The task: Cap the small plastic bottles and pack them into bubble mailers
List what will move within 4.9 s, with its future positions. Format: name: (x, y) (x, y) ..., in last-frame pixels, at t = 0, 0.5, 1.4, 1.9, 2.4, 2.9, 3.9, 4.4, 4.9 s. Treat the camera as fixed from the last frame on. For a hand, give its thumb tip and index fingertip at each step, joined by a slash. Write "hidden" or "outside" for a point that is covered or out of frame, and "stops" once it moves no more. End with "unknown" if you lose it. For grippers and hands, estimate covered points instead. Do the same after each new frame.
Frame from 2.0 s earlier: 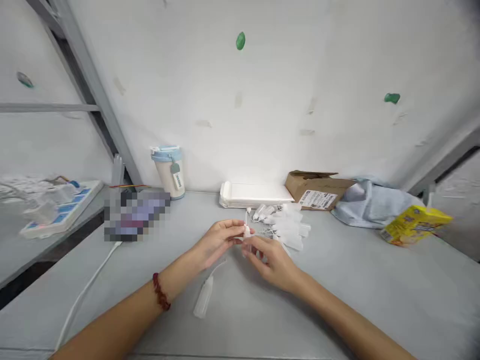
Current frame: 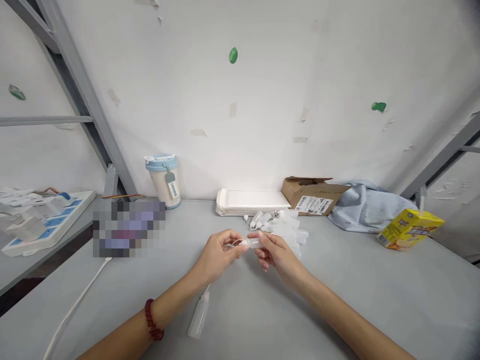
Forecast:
left hand: (249, 245)/(245, 246) (243, 234)/(243, 255) (251, 249)/(251, 265) (250, 254)/(255, 260) (247, 244)/(243, 262) (248, 251)/(241, 265) (248, 240)/(244, 262) (249, 249)/(252, 249) (246, 239)/(243, 263)
right hand: (259, 231)/(248, 237) (252, 240)/(248, 258) (261, 229)/(246, 247) (260, 230)/(245, 245) (255, 242)/(251, 240) (258, 236)/(257, 248) (259, 238)/(251, 237) (260, 234)/(254, 240) (257, 244)/(250, 240)

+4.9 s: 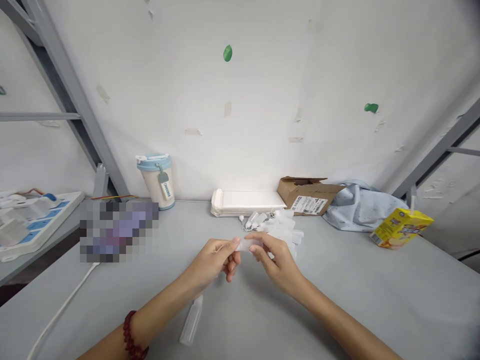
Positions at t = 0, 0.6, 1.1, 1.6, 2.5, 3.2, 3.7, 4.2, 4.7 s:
small translucent plastic bottle: (247, 244) (248, 249) (249, 249) (275, 257) stops
small translucent plastic bottle: (191, 322) (191, 322) (191, 322) (191, 322) (191, 322) (212, 312) (232, 268) (236, 256) (236, 256)
white needle-tip bottle cap: (241, 218) (241, 218) (241, 218) (241, 218) (243, 217) (215, 231) (227, 231) (234, 240) (235, 241)
left hand: (240, 240)/(237, 265) (244, 255)/(241, 268) (242, 255)/(242, 262) (232, 243)/(235, 240) (239, 224)/(245, 222) (218, 230)/(218, 234) (232, 227)/(229, 239) (238, 235)/(233, 248) (240, 237)/(231, 251)
right hand: (251, 245)/(245, 241) (253, 238)/(254, 254) (253, 234)/(256, 253) (264, 226)/(261, 221) outside/(194, 304) (211, 337)/(209, 309) (228, 282)/(225, 278) (237, 267)/(235, 266) (240, 269)/(237, 271)

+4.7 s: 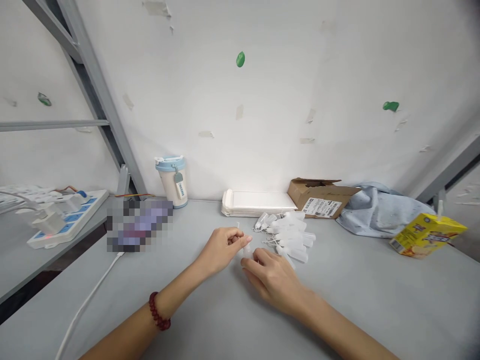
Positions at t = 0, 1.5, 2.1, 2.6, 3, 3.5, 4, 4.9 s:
small translucent plastic bottle: (247, 254) (255, 251) (255, 249) (255, 247) (254, 249) (256, 254) (260, 251) (256, 245)
left hand: (251, 236)/(242, 249) (253, 235)/(250, 241) (250, 230)/(257, 228) (253, 235)/(253, 239) (253, 235)/(254, 240) (252, 234)/(260, 243) (253, 236)/(260, 240) (257, 247)/(254, 233)
right hand: (250, 267)/(247, 269) (257, 260)/(269, 251) (260, 258)/(272, 254) (259, 257)/(274, 252) (257, 254)/(272, 255) (258, 254)/(270, 256) (261, 241)/(265, 246) (261, 236)/(261, 251)

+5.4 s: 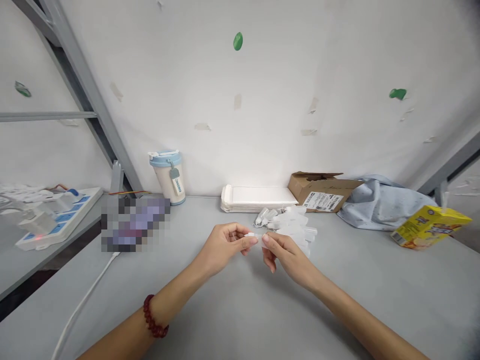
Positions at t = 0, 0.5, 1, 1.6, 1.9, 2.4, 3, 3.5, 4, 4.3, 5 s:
left hand: (259, 237)/(254, 239) (254, 237)/(240, 255) (257, 237)/(256, 235) (258, 237)/(257, 232) (257, 236)/(256, 249) (256, 237)/(258, 248) (257, 236)/(251, 259) (254, 232)/(253, 256) (252, 228)/(256, 250) (253, 231)/(253, 251) (255, 240)/(252, 257)
right hand: (263, 235)/(269, 257) (254, 247)/(268, 264) (263, 233)/(265, 261) (266, 230)/(267, 258) (263, 232)/(266, 259) (263, 232)/(267, 259) (263, 242)/(264, 246) (265, 243)/(259, 239) (264, 242)/(258, 242) (263, 243)/(257, 237) (263, 233)/(271, 252)

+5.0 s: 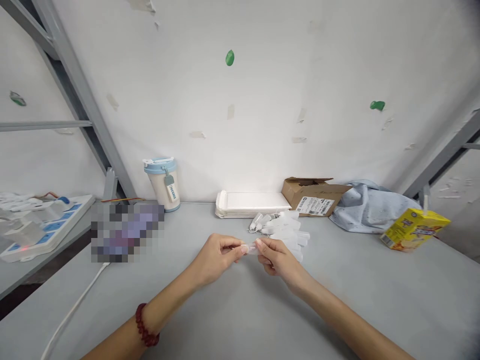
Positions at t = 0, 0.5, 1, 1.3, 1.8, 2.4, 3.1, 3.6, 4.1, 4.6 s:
small translucent plastic bottle: (253, 249) (250, 244) (252, 246) (254, 244) (258, 241) (260, 237) (257, 247) stops
white needle-tip bottle cap: (245, 249) (243, 243) (245, 247) (244, 245) (251, 238) (253, 234) (247, 244) (253, 240) stops
left hand: (247, 246)/(245, 263) (244, 235)/(243, 256) (246, 241)/(236, 262) (244, 239)/(243, 258) (237, 230)/(239, 245) (236, 230)/(236, 237) (227, 227)/(226, 234) (242, 236)/(240, 247) stops
right hand: (255, 238)/(264, 257) (255, 241)/(251, 249) (256, 240)/(262, 259) (251, 246)/(249, 246) (256, 244)/(254, 238) (260, 238)/(256, 238) (253, 246)/(251, 251) (260, 238)/(257, 246) (259, 239)/(257, 249) (260, 239)/(258, 250)

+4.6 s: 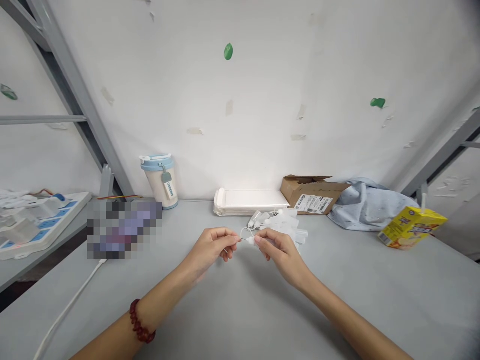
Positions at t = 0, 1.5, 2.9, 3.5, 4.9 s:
small translucent plastic bottle: (257, 241) (256, 246) (256, 252) (230, 222) (230, 222)
white needle-tip bottle cap: (251, 240) (249, 246) (247, 256) (224, 225) (224, 225)
left hand: (242, 237)/(238, 247) (243, 241)/(240, 252) (244, 262)/(238, 270) (220, 233)/(218, 225) (221, 236)/(225, 227)
right hand: (258, 237)/(255, 248) (254, 239)/(256, 255) (261, 231)/(259, 237) (276, 224)/(270, 217) (263, 230)/(258, 228)

